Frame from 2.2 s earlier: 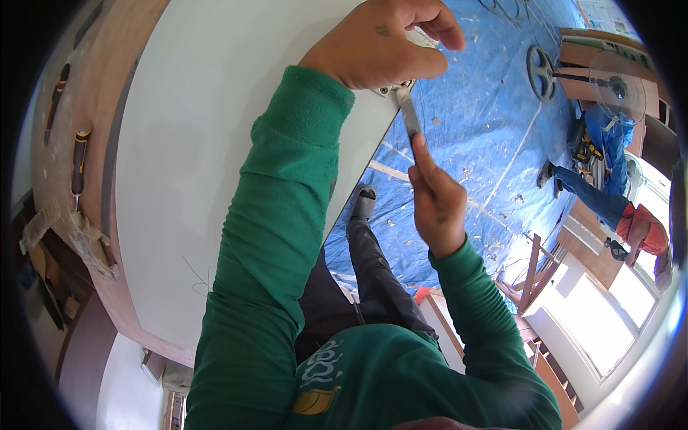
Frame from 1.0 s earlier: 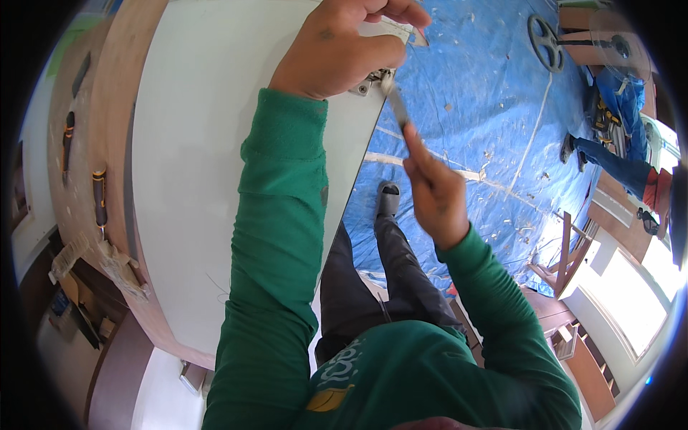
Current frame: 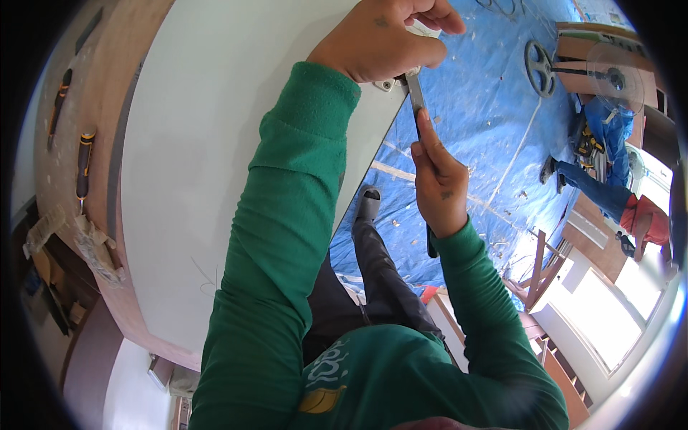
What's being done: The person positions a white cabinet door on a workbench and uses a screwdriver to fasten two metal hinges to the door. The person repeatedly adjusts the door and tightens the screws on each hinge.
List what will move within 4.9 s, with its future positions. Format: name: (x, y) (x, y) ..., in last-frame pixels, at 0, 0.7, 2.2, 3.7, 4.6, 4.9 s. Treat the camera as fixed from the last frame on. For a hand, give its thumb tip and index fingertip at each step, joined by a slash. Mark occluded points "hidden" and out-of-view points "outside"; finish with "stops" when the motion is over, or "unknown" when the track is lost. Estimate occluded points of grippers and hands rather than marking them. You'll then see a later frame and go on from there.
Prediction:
flat metal file with black handle: (424, 156) (420, 169) (452, 177) (419, 169) (414, 178) (413, 176)
right hand: (414, 151)/(420, 113) (412, 162)/(419, 126) (474, 140)/(434, 117) (414, 111)/(415, 136) (408, 124)/(410, 150) (408, 123)/(409, 147)

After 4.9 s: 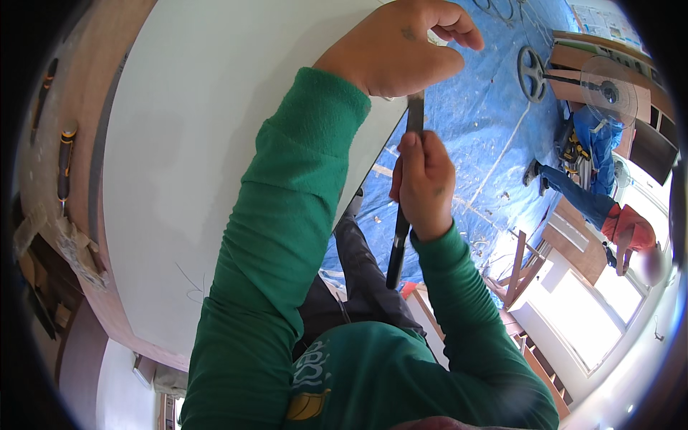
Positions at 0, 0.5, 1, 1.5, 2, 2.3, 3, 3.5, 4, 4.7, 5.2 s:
flat metal file with black handle: (406, 187) (415, 169) (410, 192) (416, 166) (419, 180) (415, 185) (427, 167) (427, 165) (429, 150) (419, 170) (416, 167)
left hand: (451, 58)/(470, 45) (449, 55)/(471, 42) (450, 57)/(470, 44) (449, 54)/(472, 41) (448, 56)/(470, 43) (454, 58)/(470, 47) (436, 55)/(466, 43) (436, 55)/(467, 43) (439, 57)/(463, 40) stops
right hand: (405, 132)/(405, 157) (415, 108)/(412, 135) (408, 136)/(406, 161) (420, 101)/(411, 127) (419, 116)/(412, 142) (416, 119)/(408, 146) (426, 101)/(421, 128) (426, 99)/(421, 125) (428, 85)/(422, 111) (420, 105)/(412, 129) (419, 106)/(410, 132)

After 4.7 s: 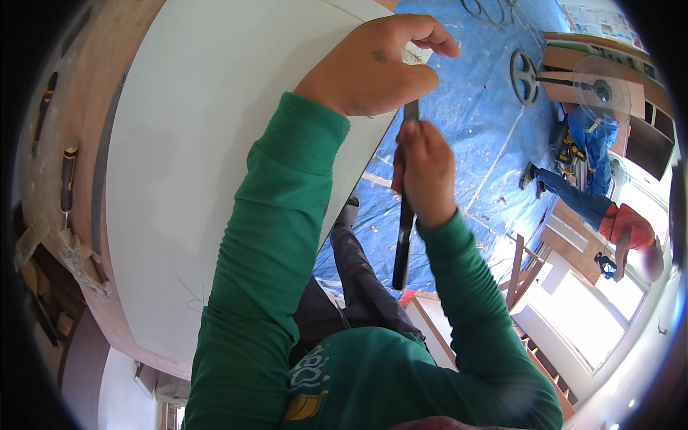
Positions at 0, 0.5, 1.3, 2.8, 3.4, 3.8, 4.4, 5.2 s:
flat metal file with black handle: (406, 183) (404, 180) (396, 206) (442, 220) (415, 257) (417, 267) (379, 275) (362, 249)
white cabinet door with metal hinges: (222, 163) (222, 163) (222, 163) (222, 163) (213, 173) (211, 191) (222, 156) (230, 133)
left hand: (422, 75)/(445, 54) (425, 75)/(447, 52) (429, 70)/(449, 50) (435, 67)/(449, 48) (389, 6)/outside (344, 172)/(326, 106) (283, 15)/outside (329, 52)/(338, 9)
right hand: (407, 120)/(399, 143) (405, 121)/(398, 146) (389, 159)/(384, 180) (453, 157)/(442, 178) (412, 235)/(407, 248) (413, 254)/(412, 262) (368, 266)/(369, 269) (355, 247)/(356, 252)

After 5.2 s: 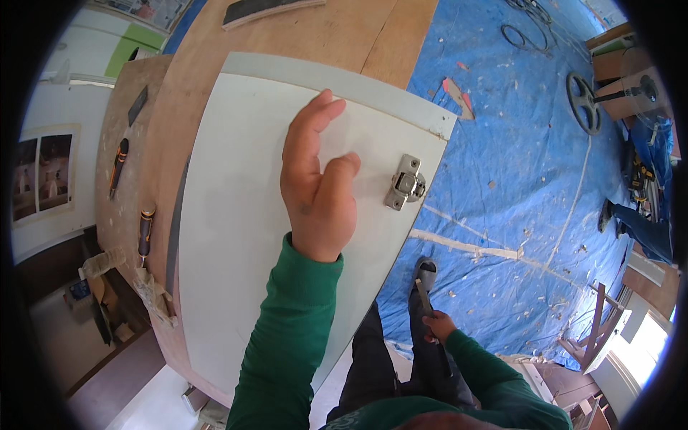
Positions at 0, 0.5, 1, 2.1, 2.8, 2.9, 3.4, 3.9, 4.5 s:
flat metal file with black handle: (431, 317) (456, 256) (444, 249) (436, 288) (434, 288) (434, 286) (435, 290) (435, 286) (436, 283)
white cabinet door with metal hinges: (282, 220) (271, 262) stops
left hand: (341, 153)/(342, 107) (372, 181)/(397, 141) (376, 172)/(400, 138) (419, 208)/(416, 172) (416, 198)/(412, 163) (418, 196)/(414, 163) (417, 198)/(413, 168) (414, 199)/(410, 176) (420, 195)/(415, 167)
right hand: (423, 315)/(425, 319) (455, 245)/(448, 256) (448, 229)/(435, 227) (439, 222)/(432, 239) (433, 232)/(430, 252) (435, 228)/(432, 248) (432, 236)/(431, 258) (431, 231)/(431, 253) (433, 225)/(430, 249)

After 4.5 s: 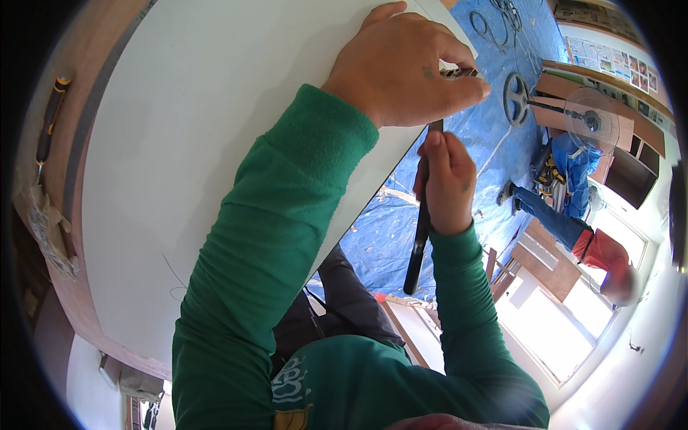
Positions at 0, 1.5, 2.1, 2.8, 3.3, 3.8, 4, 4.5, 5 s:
flat metal file with black handle: (425, 190) (426, 189) (423, 197) (428, 186) (450, 213) (423, 192) (418, 198) (421, 195) (420, 204)
right hand: (434, 132)/(419, 157) (432, 133)/(423, 157) (430, 139)/(419, 163) (433, 133)/(421, 158) (469, 139)/(446, 147) (440, 132)/(421, 152) (432, 139)/(415, 161) (427, 139)/(416, 164) (427, 143)/(416, 168)

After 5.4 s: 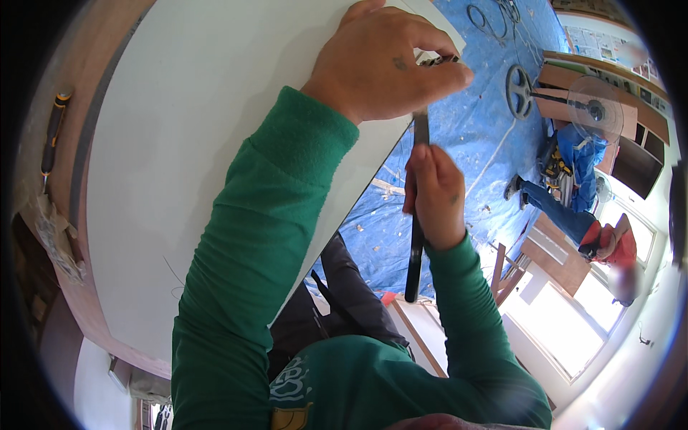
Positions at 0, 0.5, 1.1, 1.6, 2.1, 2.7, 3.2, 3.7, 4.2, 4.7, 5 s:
flat metal file with black handle: (417, 202) (410, 204) (415, 197) (423, 183) (426, 177) (422, 180) (418, 200) (407, 207) (406, 223) (420, 191) (425, 164)
left hand: (471, 81)/(450, 64) (470, 82)/(449, 61) (465, 76)/(448, 62) (455, 82)/(442, 65) (456, 80)/(442, 64) (453, 76)/(442, 63) (450, 76)/(442, 63) (447, 77)/(442, 62) (444, 72)/(444, 56) (422, 44)/(436, 39) (435, 76)/(441, 66)
right hand: (419, 141)/(410, 168) (418, 141)/(407, 168) (420, 137)/(410, 164) (422, 134)/(412, 160) (421, 135)/(414, 162) (420, 131)/(410, 157) (412, 148)/(405, 175) (408, 149)/(400, 173) (412, 176)/(401, 194) (432, 151)/(417, 166) (435, 116)/(421, 134)

